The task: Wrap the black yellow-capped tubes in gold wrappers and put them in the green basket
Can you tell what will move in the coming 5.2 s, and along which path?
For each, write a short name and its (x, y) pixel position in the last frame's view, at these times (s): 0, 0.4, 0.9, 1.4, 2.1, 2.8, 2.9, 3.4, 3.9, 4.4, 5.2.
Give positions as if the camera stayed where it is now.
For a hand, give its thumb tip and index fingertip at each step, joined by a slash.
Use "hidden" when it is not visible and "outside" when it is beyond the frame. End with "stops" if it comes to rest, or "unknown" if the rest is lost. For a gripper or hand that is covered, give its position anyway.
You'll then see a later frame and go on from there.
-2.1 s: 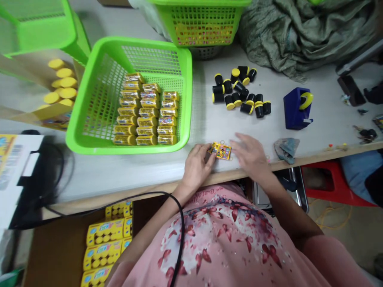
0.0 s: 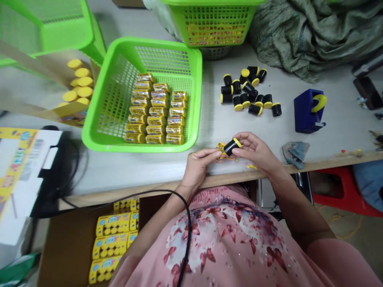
black yellow-capped tube: (232, 146) (227, 147) (232, 148) (238, 145) (229, 150) (224, 148) (223, 147) (219, 153) (222, 157) (220, 152) (225, 159)
gold printed wrapper: (222, 151) (214, 151) (220, 153) (221, 156) (215, 155) (211, 152) (211, 152) (216, 157) (220, 159) (218, 152) (223, 160)
left hand: (223, 154)/(220, 151) (225, 157)/(219, 149) (221, 152)/(220, 153) (222, 156)/(219, 155) (226, 159)/(222, 149) (221, 152)/(219, 148) (221, 153)/(219, 147) (221, 150)/(221, 145) (221, 154)/(226, 158) (227, 157)/(222, 148) (228, 156)/(230, 156)
right hand: (232, 152)/(234, 140) (228, 151)/(233, 143) (232, 153)/(238, 142) (240, 152)/(241, 139) (230, 157)/(234, 144) (224, 156)/(227, 144) (224, 154)/(224, 142) (216, 162)/(221, 136) (232, 154)/(224, 142) (224, 152)/(228, 142) (227, 165)/(229, 143)

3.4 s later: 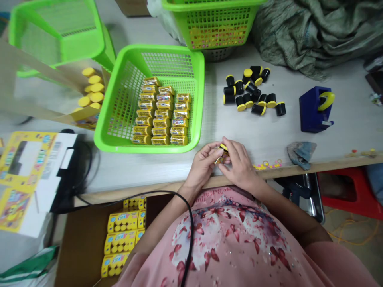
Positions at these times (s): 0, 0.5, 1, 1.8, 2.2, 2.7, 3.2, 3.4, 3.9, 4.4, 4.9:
black yellow-capped tube: (222, 153) (225, 157) (223, 152) (228, 159) (224, 154) (225, 158) (223, 156) (209, 109) (168, 82) (168, 84) (166, 81)
gold printed wrapper: (220, 158) (223, 160) (222, 153) (227, 161) (224, 155) (225, 159) (223, 156) (210, 109) (168, 82) (168, 84) (166, 81)
left hand: (224, 151)/(224, 146) (224, 154)/(229, 158) (230, 157)/(225, 149) (231, 157)/(233, 157) (232, 155)/(228, 150) (228, 157)/(227, 154) (228, 161)/(226, 147) (224, 165)/(227, 152) (227, 173)/(236, 164) (227, 171)/(238, 165) (237, 168)/(242, 162)
right hand: (219, 163)/(223, 136) (234, 154)/(226, 143) (227, 152)/(231, 142) (230, 166)/(231, 144) (227, 162)/(224, 145) (225, 164)/(221, 150) (234, 157)/(213, 153) (206, 116)/(198, 107) (165, 82)/(167, 79) (167, 91)/(173, 91) (250, 107)/(248, 107)

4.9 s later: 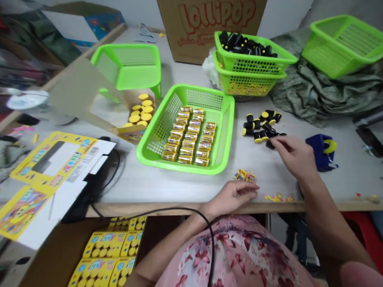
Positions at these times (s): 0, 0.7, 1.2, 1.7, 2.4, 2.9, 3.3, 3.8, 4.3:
black yellow-capped tube: (271, 143) (271, 143) (271, 143) (271, 143) (270, 158) (265, 177) (256, 178) (249, 179) (244, 175)
gold printed wrapper: (245, 177) (245, 177) (247, 178) (246, 175) (247, 178) (250, 183) (247, 184) (245, 183) (243, 175)
small grey-blue rag: hidden (300, 200) (315, 187) stops
left hand: (260, 197)/(263, 192) (299, 195)/(290, 199) (239, 174)/(240, 170) (247, 178)/(248, 181) (248, 181)/(244, 181) (251, 186)/(246, 182) (252, 185)/(247, 177) (250, 178)/(247, 176) (250, 179)/(242, 171)
right hand: (273, 145)/(270, 143) (309, 198)/(303, 195) (267, 181)/(262, 173) (256, 177)/(252, 167) (272, 162)/(270, 153) (269, 182)/(259, 170) (259, 182)/(250, 172) (255, 182)/(245, 169) (243, 183)/(249, 164)

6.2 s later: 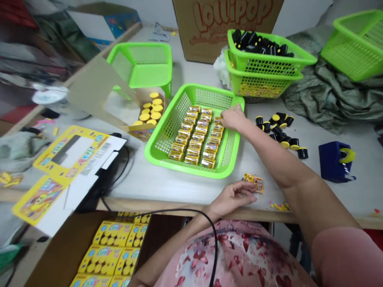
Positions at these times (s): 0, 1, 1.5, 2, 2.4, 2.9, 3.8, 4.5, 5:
black yellow-capped tube: (302, 153) (302, 153) (289, 162) (265, 178) (260, 178) (255, 189) (257, 188) (252, 185) (224, 106)
gold printed wrapper: (254, 183) (252, 180) (252, 181) (252, 182) (248, 184) (250, 190) (255, 188) (251, 184) (224, 106)
left hand: (259, 199)/(257, 187) (259, 182)/(255, 184) (260, 189)/(253, 184) (259, 189)/(255, 184) (258, 186)/(253, 180) (260, 186)/(259, 188) (261, 185)/(262, 187) (261, 191)/(254, 175) (262, 206)/(261, 193)
right hand: (219, 117)/(221, 118) (276, 169)/(276, 160) (290, 163)/(288, 152) (267, 182)/(263, 171) (259, 184)/(259, 172) (264, 187)/(256, 176) (256, 195)/(266, 174) (261, 195)/(247, 183) (226, 112)/(227, 107)

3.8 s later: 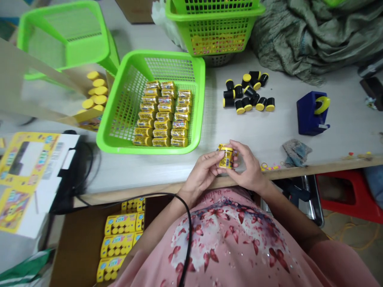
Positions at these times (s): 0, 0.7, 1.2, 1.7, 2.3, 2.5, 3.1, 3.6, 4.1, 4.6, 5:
black yellow-capped tube: (226, 157) (219, 155) (183, 75) (185, 87) stops
black yellow-capped tube: (271, 104) (271, 104) (271, 104) (271, 104) (271, 104) (271, 104) (261, 120) (242, 147) (232, 148) (229, 149) (225, 157)
gold printed wrapper: (226, 159) (220, 155) (183, 75) (185, 87) stops
gold printed wrapper: hidden hidden (220, 151) (220, 151) (226, 149) (228, 152) (228, 151) (229, 153) (225, 154) (222, 154) (223, 160)
left hand: (227, 153)/(233, 156) (228, 159)/(224, 145) (229, 173)/(234, 162) (220, 156)/(222, 159) (227, 153)/(228, 154) (227, 150)/(226, 153) (229, 156)/(225, 156) (229, 159)/(224, 155) (231, 158)/(226, 152) (229, 155)/(226, 150) (227, 154)/(228, 156)
right hand: (228, 165)/(230, 142) (231, 164)/(211, 154) (188, 82)/(188, 77) (208, 108)/(208, 109) (230, 153)/(225, 152) (246, 128)/(246, 123) (265, 122)/(263, 114) (247, 147)/(241, 139) (237, 151)/(231, 143) (233, 154)/(225, 143) (232, 157)/(224, 145)

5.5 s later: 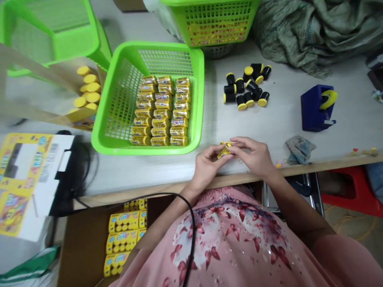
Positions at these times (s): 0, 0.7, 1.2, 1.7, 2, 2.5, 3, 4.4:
black yellow-capped tube: (225, 151) (231, 155) (228, 153) (211, 110) (145, 124) (135, 122) stops
gold printed wrapper: (224, 151) (231, 156) (228, 154) (212, 110) (145, 124) (135, 122) stops
left hand: (233, 157)/(227, 149) (230, 151)/(235, 154) (234, 155)/(230, 147) (224, 158)/(228, 147) (234, 170)/(240, 161) (221, 158)/(227, 155) (224, 150)/(224, 149) (237, 150)/(228, 149)
right hand: (230, 149)/(230, 141) (230, 162)/(235, 138) (229, 161)/(230, 140) (213, 122)/(205, 110) (143, 129)/(144, 122) (170, 113)/(171, 112) (234, 150)/(227, 149) (285, 142)/(294, 134)

